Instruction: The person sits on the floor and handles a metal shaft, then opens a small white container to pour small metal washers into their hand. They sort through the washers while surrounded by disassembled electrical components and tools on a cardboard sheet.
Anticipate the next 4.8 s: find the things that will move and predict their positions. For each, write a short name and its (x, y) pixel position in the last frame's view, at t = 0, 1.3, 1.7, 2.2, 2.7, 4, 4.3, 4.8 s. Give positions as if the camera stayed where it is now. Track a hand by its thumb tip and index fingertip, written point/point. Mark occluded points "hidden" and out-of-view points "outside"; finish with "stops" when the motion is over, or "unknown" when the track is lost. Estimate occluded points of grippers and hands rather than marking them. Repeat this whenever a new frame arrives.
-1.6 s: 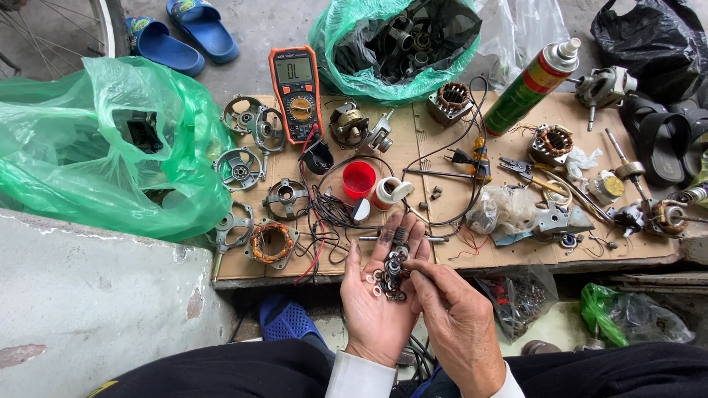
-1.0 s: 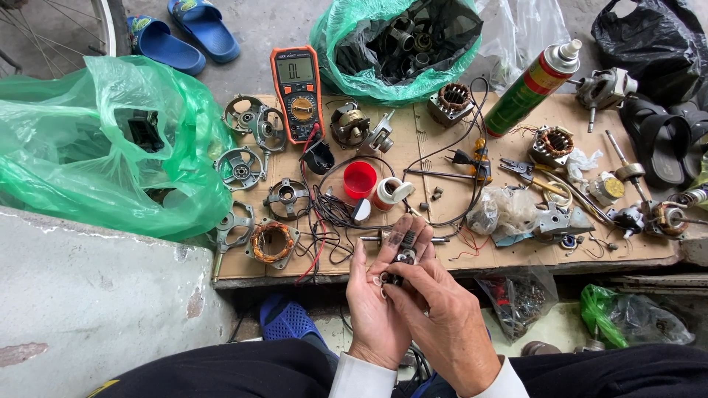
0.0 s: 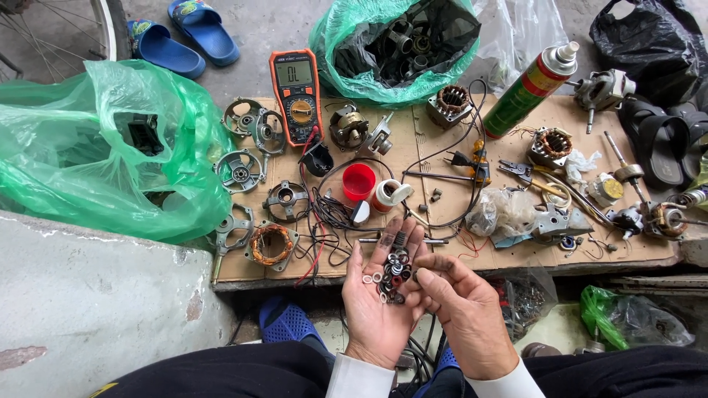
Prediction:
right hand: (421, 275)/(415, 265) (416, 254)/(407, 245) (396, 297)/(393, 288) (389, 295)/(390, 284) (391, 289)/(392, 284) (409, 284)/(402, 284) (413, 286)/(408, 286) (414, 289)/(415, 290)

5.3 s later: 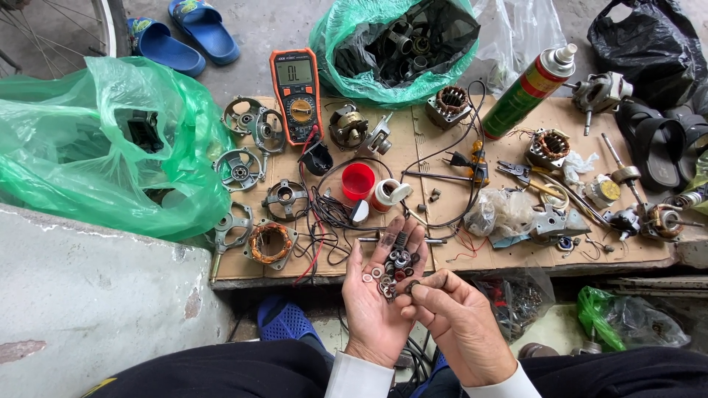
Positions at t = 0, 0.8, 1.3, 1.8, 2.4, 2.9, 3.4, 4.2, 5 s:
handful of small metal washers: (394, 273) (392, 274) (363, 264) (368, 267) (374, 268) (377, 270) (390, 270) (392, 272) (395, 276)
few small dark washers: (412, 287) (413, 283) (417, 253) stops
left hand: (356, 242)/(400, 222) (356, 241)/(399, 221) (325, 238)/(366, 215) (331, 238)/(371, 217) (334, 239)/(376, 218) (338, 240)/(382, 219) (352, 242)/(398, 225) (365, 244)/(397, 223) (367, 243)/(401, 222)
right hand: (417, 289)/(425, 290) (416, 287)/(411, 269) (428, 254)/(430, 253) (426, 251)/(425, 256) (448, 262)/(444, 249) (453, 268)/(453, 262) (398, 298)/(389, 289) (400, 287)/(394, 275) (405, 290)/(410, 275)

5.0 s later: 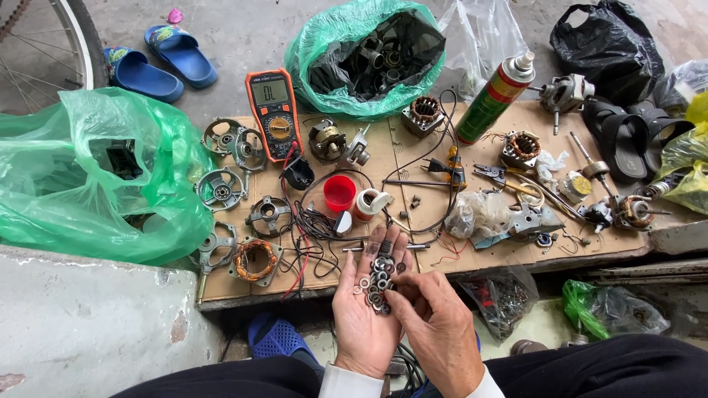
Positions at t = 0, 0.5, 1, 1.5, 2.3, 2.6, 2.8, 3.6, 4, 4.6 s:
handful of small metal washers: (378, 283) (378, 285) (377, 280) (361, 278) (388, 289) stops
small silver washer: hidden hidden hidden (402, 280) (401, 290) (401, 294) (401, 294) hidden hidden (397, 295)
left hand: (348, 253)/(381, 230) (348, 253)/(381, 229) (350, 252)/(381, 230) (340, 245)/(369, 222) (364, 257)/(391, 238) (353, 255)/(382, 236) stops
right hand: (389, 296)/(393, 281) (405, 293)/(398, 286) (403, 285)/(396, 291) (410, 279)/(409, 281) (406, 297)/(396, 300) (408, 292)/(393, 286) (407, 293)/(394, 287) (394, 301)/(404, 303) (394, 302)/(392, 296) (404, 294)/(397, 289)

